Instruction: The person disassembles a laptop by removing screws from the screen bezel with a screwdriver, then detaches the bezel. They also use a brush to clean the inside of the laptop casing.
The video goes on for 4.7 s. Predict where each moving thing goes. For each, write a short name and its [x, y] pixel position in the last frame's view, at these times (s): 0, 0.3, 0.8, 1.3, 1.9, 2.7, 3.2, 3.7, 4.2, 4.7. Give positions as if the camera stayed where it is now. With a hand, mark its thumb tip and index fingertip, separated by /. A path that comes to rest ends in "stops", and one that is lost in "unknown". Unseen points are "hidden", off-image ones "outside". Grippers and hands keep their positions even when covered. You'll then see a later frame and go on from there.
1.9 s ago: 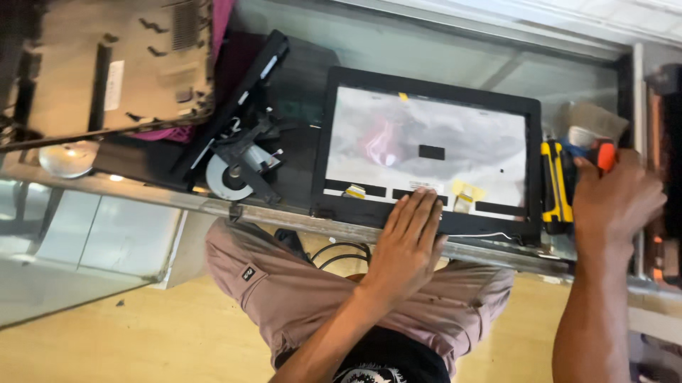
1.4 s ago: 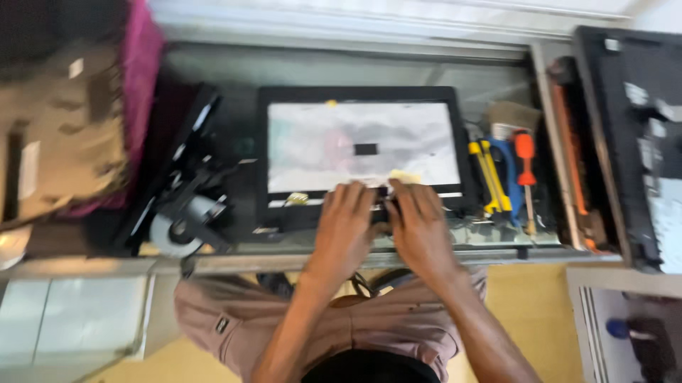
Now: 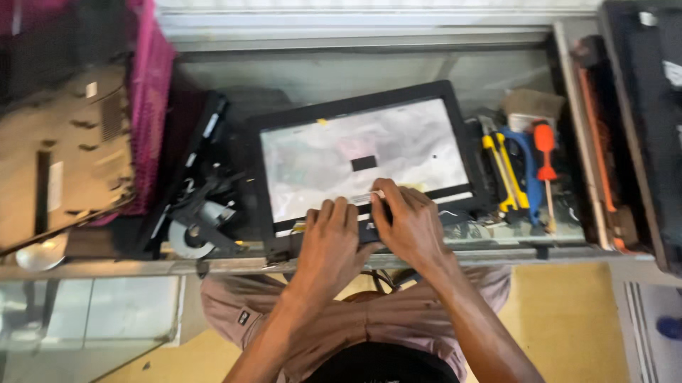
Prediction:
left hand: [376, 254]/[353, 214] [373, 249]/[351, 216] [362, 248]/[347, 209] [344, 227]/[347, 218] [400, 204]/[399, 186] [437, 112]/[446, 102] [433, 98]/[439, 99] [377, 78]/[393, 74] [382, 103]/[377, 101] [369, 109]/[362, 101]
right hand: [374, 196]/[372, 192] [447, 236]/[437, 197] [437, 251]/[426, 203] [434, 257]/[433, 220] [426, 258]/[428, 217] [416, 261]/[419, 219] [407, 257]/[413, 216] [409, 252]/[418, 226] [400, 118]/[392, 87] [401, 102]/[392, 83]

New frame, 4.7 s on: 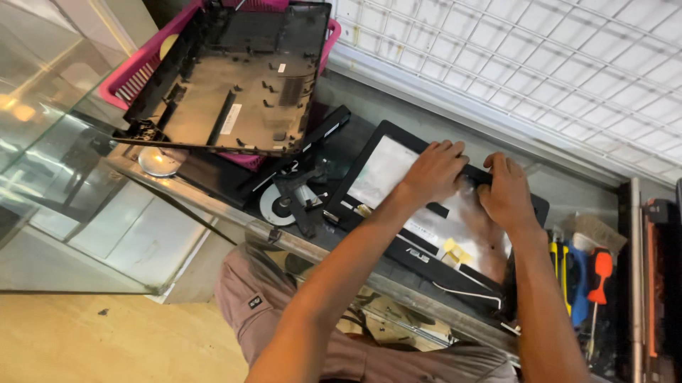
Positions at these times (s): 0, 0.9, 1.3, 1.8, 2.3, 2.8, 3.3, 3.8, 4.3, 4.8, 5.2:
black ASUS screen bezel frame: [437, 216] [440, 219] [443, 221] [452, 217] [449, 217] [441, 206] [442, 213] [443, 213] [438, 207] [440, 188] [458, 189]
laptop lid with silver foil lining: [436, 212] [436, 213] [436, 214] [437, 213] [436, 212] [434, 208] [439, 213] [439, 213] [437, 207] [436, 186] [455, 189]
left hand: [460, 176]/[459, 167] [447, 146]/[453, 150] [415, 146]/[432, 140] [402, 132]/[420, 121] [399, 141]/[409, 113] [386, 123]/[379, 113] [386, 132]/[383, 122] [391, 138]/[385, 134] [378, 133]/[379, 120] [380, 129]/[384, 123] [482, 250]/[472, 245]
right hand: [487, 182]/[488, 164] [501, 185]/[502, 167] [506, 193]/[502, 173] [504, 185]/[503, 166] [503, 187]/[504, 167] [530, 193]/[548, 167] [346, 231]/[351, 180] [346, 232]/[358, 182] [468, 316]/[487, 277] [481, 272]/[475, 248] [482, 275]/[493, 242]

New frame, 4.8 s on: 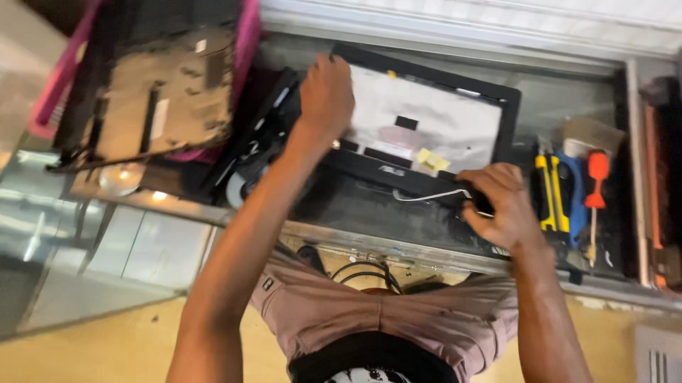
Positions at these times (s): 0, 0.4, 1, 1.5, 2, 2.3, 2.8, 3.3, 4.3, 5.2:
black ASUS screen bezel frame: [410, 126] [427, 122] [452, 108] [424, 97] [485, 80] [440, 213] [460, 232] [473, 208] [453, 206] [447, 191]
laptop lid with silver foil lining: [406, 124] [413, 125] [420, 128] [414, 125] [410, 129] stops
left hand: [334, 79]/[338, 71] [466, 181]/[454, 177] [444, 190]/[456, 181] [449, 182]/[456, 182] [444, 199]/[451, 191] [373, 150]/[404, 161] [379, 172]/[407, 158] [347, 169]/[368, 147] [336, 172]/[360, 148] [334, 161]/[353, 137]
right hand: [468, 203]/[457, 180] [470, 205]/[473, 170] [454, 222]/[467, 177] [496, 227]/[475, 163] [513, 178]/[510, 183] [536, 135]/[514, 119] [499, 144]/[510, 114] [441, 294]/[429, 269] unknown

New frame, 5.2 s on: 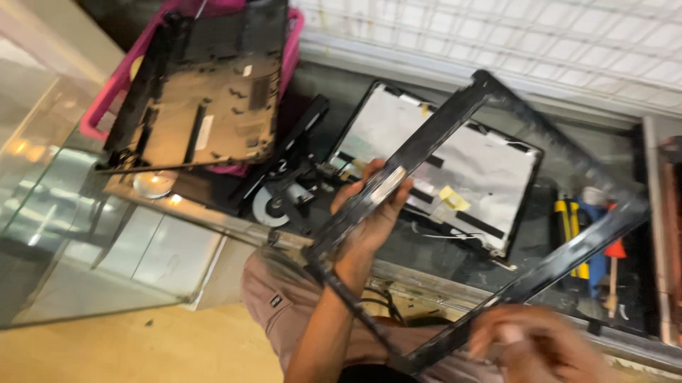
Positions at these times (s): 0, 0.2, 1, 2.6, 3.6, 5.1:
orange-handled screwdriver: [616, 248] [616, 248] [616, 248] [639, 227] [625, 238] [625, 238]
black ASUS screen bezel frame: [469, 223] [473, 193] [450, 191] [440, 199] [468, 191] [452, 200]
blue-handled paintbrush: [596, 216] [596, 216] [596, 216] [596, 216] hidden [489, 55]
left hand: [361, 183]/[382, 162] [363, 174]/[383, 150] [358, 173]/[388, 144] [363, 174]/[393, 149] [361, 171]/[387, 143] [374, 178]/[392, 143]
right hand: [507, 324]/[501, 323] [563, 300]/[565, 295] [607, 280]/[625, 273] [592, 242]/[619, 246] [575, 343]/[573, 325] [451, 68]/[429, 61]

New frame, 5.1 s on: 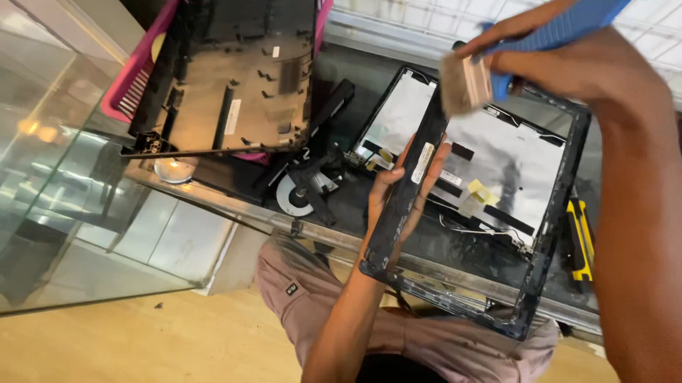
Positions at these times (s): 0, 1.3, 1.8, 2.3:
black ASUS screen bezel frame: [482, 197] [494, 177] [477, 183] [490, 181]
blue-handled paintbrush: [533, 45] [437, 275] [623, 365] outside
right hand: [492, 58]/[468, 50] [390, 272]/[368, 237] [586, 359]/[549, 321] [653, 263]/[654, 236]

